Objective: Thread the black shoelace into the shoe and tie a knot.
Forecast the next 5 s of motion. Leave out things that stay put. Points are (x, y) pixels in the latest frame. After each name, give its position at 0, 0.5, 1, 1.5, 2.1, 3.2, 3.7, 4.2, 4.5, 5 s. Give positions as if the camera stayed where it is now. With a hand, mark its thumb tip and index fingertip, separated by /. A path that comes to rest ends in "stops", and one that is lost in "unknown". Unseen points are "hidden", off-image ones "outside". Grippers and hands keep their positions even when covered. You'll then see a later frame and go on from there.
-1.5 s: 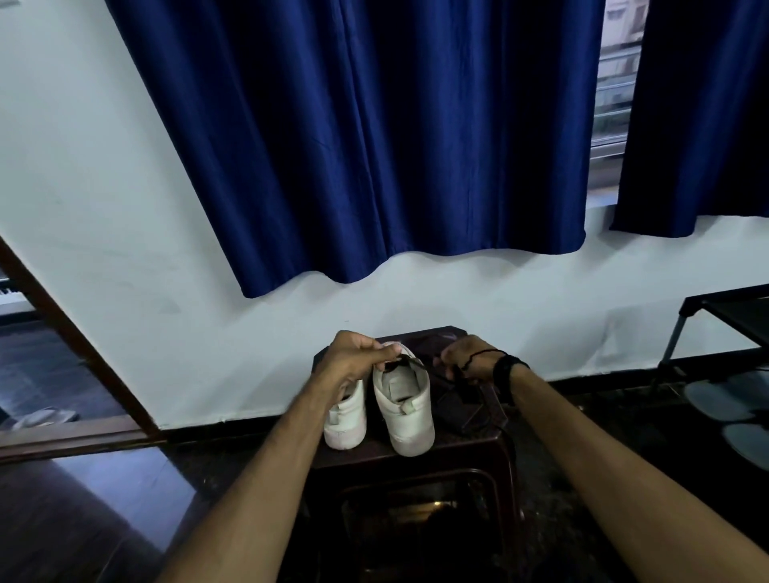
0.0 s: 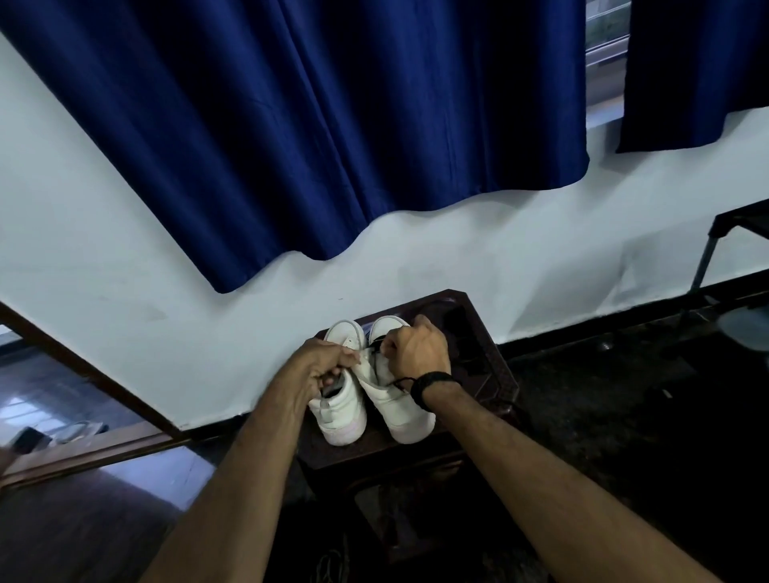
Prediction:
black shoelace: (375, 349) (369, 349) (366, 349) (364, 349) (329, 358) (380, 346) (403, 339) (400, 322) (402, 330) (364, 336)
left hand: (355, 365)/(357, 361) (364, 360)/(360, 359) (355, 371)/(357, 361) (345, 349)/(349, 345) (268, 339)/(259, 333) (331, 349)/(323, 335) (395, 333)/(405, 334) (410, 324)/(420, 325) (374, 327)/(383, 350) (356, 301)/(363, 321)
right hand: (393, 352)/(387, 347) (380, 344)/(388, 351) (379, 364)/(390, 369) (385, 373)/(393, 368) (384, 378)/(390, 363) (404, 352)/(431, 359) (423, 311)/(408, 326) (405, 301)/(401, 286) (420, 300)/(413, 285) (360, 338)/(338, 311)

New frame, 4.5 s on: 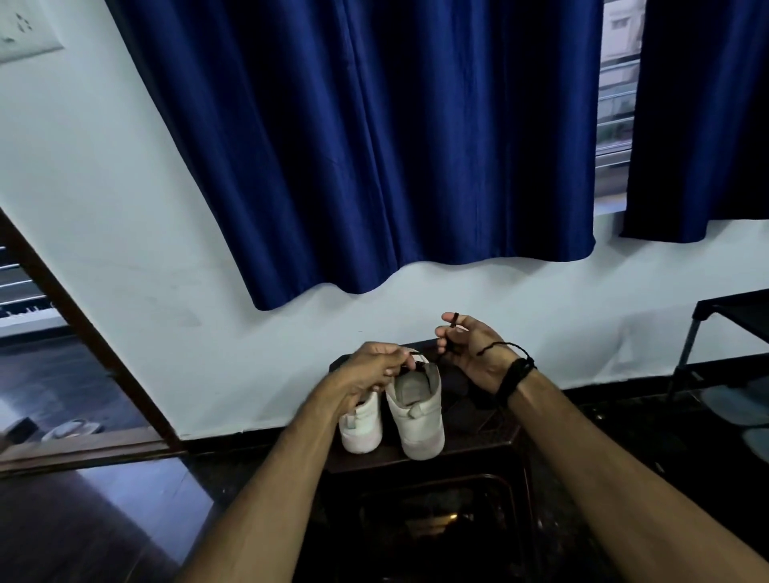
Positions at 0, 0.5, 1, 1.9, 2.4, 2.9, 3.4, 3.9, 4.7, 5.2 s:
black shoelace: (430, 353) (398, 354) (397, 369) (393, 376) (387, 375) (373, 376) (360, 386) (357, 368) (402, 368) (413, 365)
left hand: (407, 348)/(414, 367) (395, 325)/(399, 341) (386, 375)/(377, 389) (385, 379)/(378, 382) (374, 375)/(372, 373) (366, 379)/(356, 388) (326, 388)/(315, 385) (350, 359)/(344, 370) (377, 351)/(383, 357) (413, 348)/(418, 372)
right hand: (446, 332)/(442, 319) (394, 355)/(379, 331) (406, 371)/(399, 373) (396, 374)/(396, 379) (400, 378)/(403, 374) (401, 384)/(406, 369) (404, 386)/(410, 368) (396, 388)/(405, 372) (428, 358)/(413, 359) (409, 368)/(413, 356)

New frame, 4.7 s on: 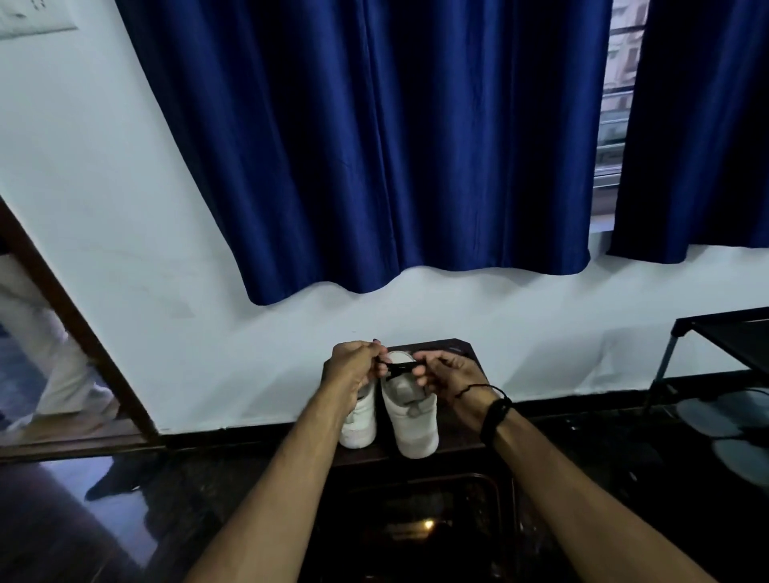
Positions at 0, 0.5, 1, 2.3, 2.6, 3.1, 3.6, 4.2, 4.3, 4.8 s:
black shoelace: (402, 365) (414, 363) (417, 370) (416, 374) (426, 369) (435, 371) (430, 361) (428, 360) (421, 365) (404, 365)
left hand: (378, 348)/(385, 354) (414, 347)/(418, 370) (409, 370)/(412, 380) (418, 372)/(419, 373) (422, 371)/(423, 373) (426, 373)/(425, 375) (410, 381)/(393, 365) (405, 377)/(391, 370) (395, 382)/(390, 367) (369, 306)/(370, 312)
right hand: (428, 357)/(414, 357) (409, 366)/(414, 354) (426, 368)/(428, 373) (427, 376)/(423, 368) (434, 369)/(429, 369) (455, 355)/(449, 364) (469, 334)/(468, 352) (470, 321)/(465, 340) (462, 319)/(459, 338) (442, 304)/(445, 317)

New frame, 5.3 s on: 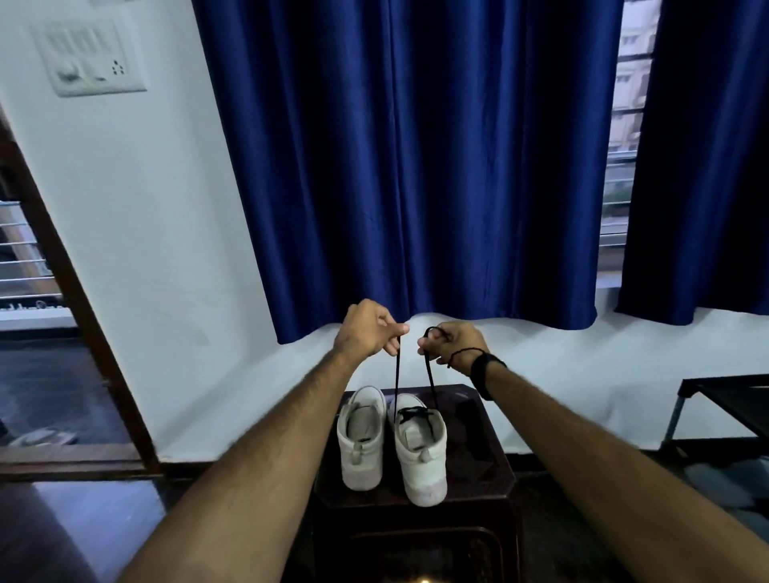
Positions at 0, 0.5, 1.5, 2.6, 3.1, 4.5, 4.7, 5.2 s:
black shoelace: (413, 403) (415, 400) (410, 375) (414, 372) (411, 371) (403, 386) (401, 401) (405, 395)
left hand: (407, 330)/(396, 338) (419, 327)/(409, 331) (401, 312)/(399, 322) (412, 305)/(415, 308) (405, 294)/(407, 299) (351, 339)/(359, 338) (380, 352)/(381, 343) (393, 380)/(395, 383)
right hand: (420, 344)/(432, 346) (418, 330)/(417, 335) (401, 439)/(412, 426) (395, 461)/(391, 416) (393, 460)/(392, 416) (410, 381)/(405, 386) (400, 381)/(393, 389) (410, 380)/(400, 372)

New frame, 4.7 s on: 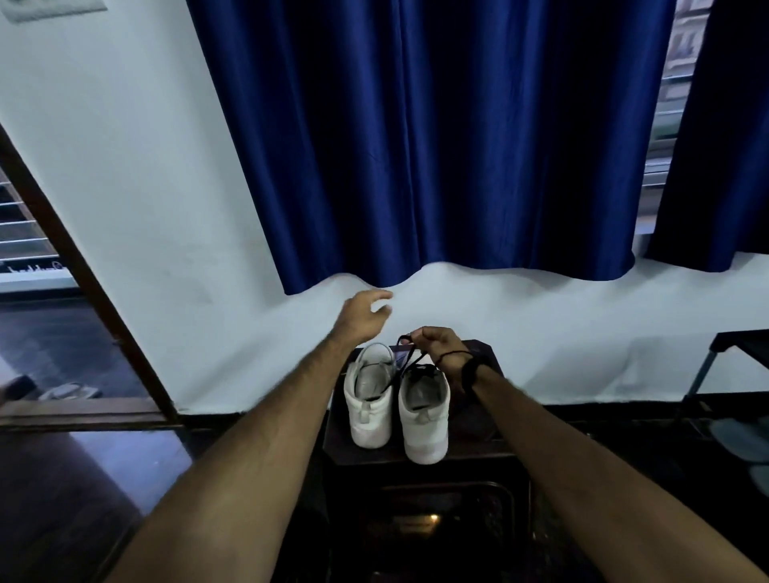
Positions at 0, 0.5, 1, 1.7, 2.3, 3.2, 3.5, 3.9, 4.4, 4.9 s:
black shoelace: (411, 359) (415, 353) (418, 345) (424, 343) (424, 351) (420, 353) (417, 354) (423, 351) (439, 356) (427, 379)
left hand: (387, 308)/(388, 299) (402, 338)/(404, 340) (405, 334)/(411, 333) (423, 331)/(429, 344) (423, 343)/(425, 349) (409, 351)/(410, 364) (400, 347)/(406, 349) (418, 389)/(409, 364) (415, 387)/(416, 380) (419, 388)/(413, 385)
right hand: (410, 339)/(402, 348) (420, 337)/(410, 330) (421, 319)/(410, 311) (434, 331)/(413, 307) (428, 332)/(420, 332) (424, 352)/(417, 344) (422, 342)/(414, 341) (426, 337)/(418, 339) (441, 339)/(432, 341) (433, 400)/(424, 391)

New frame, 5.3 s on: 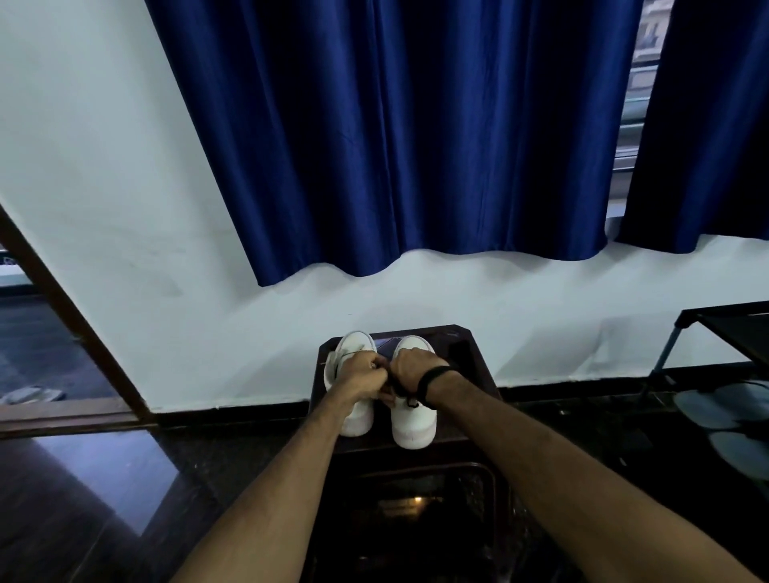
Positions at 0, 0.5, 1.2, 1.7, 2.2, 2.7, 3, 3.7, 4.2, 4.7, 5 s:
black shoelace: (400, 375) (405, 364) (414, 359) stops
black shoelace: hidden hidden hidden hidden (472, 308) (387, 305) (376, 308) (366, 261) (393, 271) (391, 302) (413, 279)
left hand: (371, 378)/(393, 376) (382, 380)/(391, 379) (392, 380)/(392, 386) (415, 385)/(401, 372) (440, 312)/(426, 309) (365, 278)/(373, 290) (355, 317)/(357, 308) (253, 275)/(250, 280) (381, 275)/(390, 279) (368, 292)/(369, 309) (408, 274)/(400, 295)
right hand: (394, 373)/(393, 360) (413, 393)/(406, 381) (412, 385)/(414, 366) (470, 390)/(460, 384) (488, 322)/(478, 314) (396, 287)/(389, 290) (400, 242)/(389, 247) (463, 239)/(463, 260) (378, 279)/(372, 266) (451, 265)/(461, 244) (426, 273)/(428, 293)

